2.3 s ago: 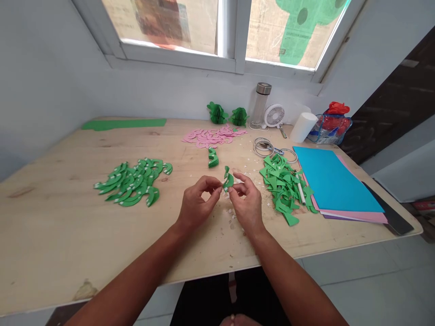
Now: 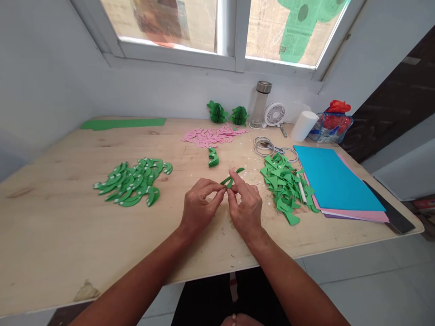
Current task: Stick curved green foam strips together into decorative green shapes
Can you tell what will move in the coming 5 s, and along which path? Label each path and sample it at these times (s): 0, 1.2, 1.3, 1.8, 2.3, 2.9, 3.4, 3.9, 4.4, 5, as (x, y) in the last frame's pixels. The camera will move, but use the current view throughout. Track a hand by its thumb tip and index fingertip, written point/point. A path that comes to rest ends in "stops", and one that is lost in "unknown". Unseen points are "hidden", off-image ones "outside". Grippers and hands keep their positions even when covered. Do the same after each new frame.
left hand: (224, 191)/(227, 191) (225, 192)/(229, 192) (225, 192)/(229, 192) (224, 191)/(227, 193) (226, 193)/(227, 192) (223, 191)/(226, 192) (220, 188)/(222, 192) (217, 185)/(219, 182) (222, 186)/(223, 196) (224, 188)/(224, 195)

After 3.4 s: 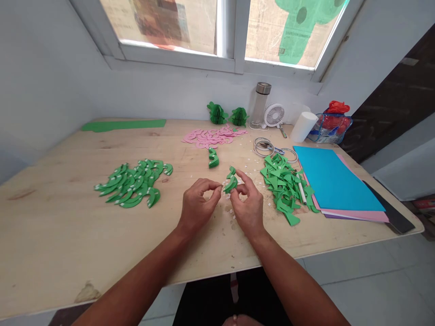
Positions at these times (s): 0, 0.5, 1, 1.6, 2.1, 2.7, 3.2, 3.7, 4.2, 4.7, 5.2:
left hand: (220, 189)/(222, 193) (217, 185)/(219, 183) (222, 187)/(223, 197) (224, 189)/(224, 196) (225, 190)/(224, 195) (223, 189)/(223, 195) (228, 194)/(225, 201) (228, 194)/(227, 200) (231, 196)/(228, 202) (231, 199)/(229, 205) (228, 193)/(227, 201)
right hand: (234, 191)/(236, 170) (234, 191)/(235, 171) (233, 190)/(233, 172) (232, 191)/(232, 172) (232, 191)/(232, 172) (233, 190)/(232, 172) (234, 184)/(237, 171) (232, 184)/(235, 171) (230, 186)/(232, 177) (230, 185)/(227, 186) (229, 185)/(226, 186)

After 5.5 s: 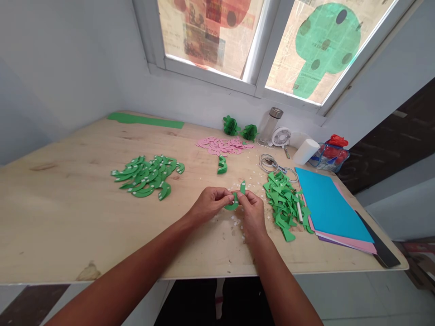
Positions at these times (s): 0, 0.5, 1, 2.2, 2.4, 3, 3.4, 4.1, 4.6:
curved green foam strip: (237, 197) (234, 201) (233, 206) (240, 190) (237, 186) (242, 186) (242, 186) (235, 192) (233, 197)
left hand: (235, 199)/(234, 206) (233, 200)/(230, 207) (235, 201)/(233, 208) (234, 199)/(232, 202) (232, 196)/(231, 198) (235, 199)/(234, 197) (232, 194)/(232, 195) (211, 183)/(214, 185) (197, 176)/(199, 177)
right hand: (238, 194)/(233, 194) (238, 194)/(234, 194) (241, 193)/(236, 194) (239, 192)/(239, 200) (236, 194)/(234, 198) (238, 193)/(237, 197) (238, 193)/(237, 200) (235, 199)/(235, 206) (236, 199)/(237, 197)

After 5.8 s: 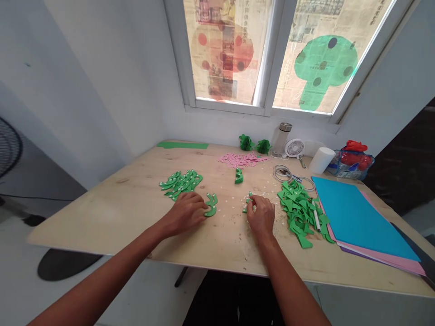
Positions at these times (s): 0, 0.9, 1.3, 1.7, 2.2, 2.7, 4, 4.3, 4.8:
curved green foam strip: (248, 202) (248, 200) (248, 202) (249, 202) (250, 204) (249, 204) (245, 194) stops
curved green foam strip: hidden (190, 223) (196, 218) (196, 220) (196, 218) (193, 220) (228, 200) (230, 198) (253, 182)
pile of dotted green foam strips: (181, 184) (182, 200) stops
left hand: (203, 215)/(206, 211) (195, 202)/(195, 190) (195, 193)/(194, 187) (196, 214)/(193, 212) (193, 229)/(190, 231) (194, 225)/(189, 228) (205, 214)/(205, 212) (206, 209)/(207, 204) (238, 200)/(239, 201)
right hand: (251, 203)/(250, 199) (250, 204)/(246, 200) (249, 203)/(246, 201) (249, 203)/(246, 201) (249, 203)/(246, 201) (249, 203)/(245, 202) (229, 201)/(231, 206) (230, 198)/(233, 202) (251, 183)/(253, 186)

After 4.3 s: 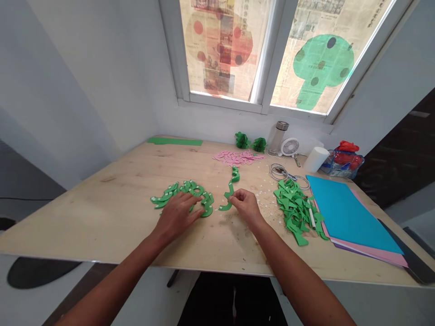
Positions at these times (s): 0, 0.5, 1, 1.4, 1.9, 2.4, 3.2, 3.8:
curved green foam strip: (228, 197) (251, 181) (251, 183) (245, 185) (241, 190) (241, 195) (238, 198) (239, 199)
left hand: (203, 209)/(204, 204) (236, 200)/(237, 201) (236, 206)/(239, 207) (235, 194)/(235, 195) (243, 183)/(240, 187) (243, 187)/(242, 188) stops
right hand: (229, 197)/(232, 201) (250, 182)/(252, 185) (253, 182)/(254, 186) (248, 184)/(250, 188) (241, 187)/(243, 190) (246, 185)/(245, 187) (243, 190)/(239, 192) (242, 190)/(238, 192)

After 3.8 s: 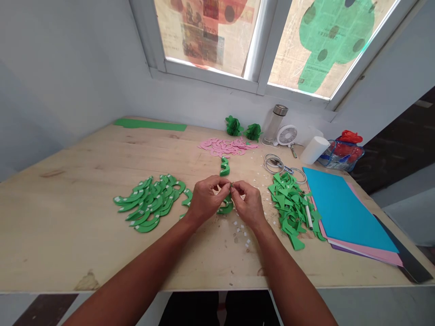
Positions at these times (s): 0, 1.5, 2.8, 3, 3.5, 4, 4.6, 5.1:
curved green foam strip: (225, 209) (225, 209) (225, 209) (225, 209) (226, 203) (227, 198) (227, 200) (227, 197)
curved green foam strip: (228, 198) (243, 193) (240, 194) (238, 194) (237, 196) (237, 197) (232, 196) (234, 192)
left hand: (229, 186)/(231, 189) (230, 190)/(227, 195) (223, 191)/(226, 192) (222, 190)/(226, 190) (222, 200)/(224, 201) (220, 198)/(224, 200) (232, 194)/(231, 190) (230, 190)/(231, 194)
right hand: (232, 190)/(227, 192) (249, 180)/(247, 182) (244, 183)/(243, 186) (243, 182)/(242, 185) (241, 184)/(241, 187) (240, 184)/(240, 188) (235, 187)/(234, 191) (239, 183)/(238, 187)

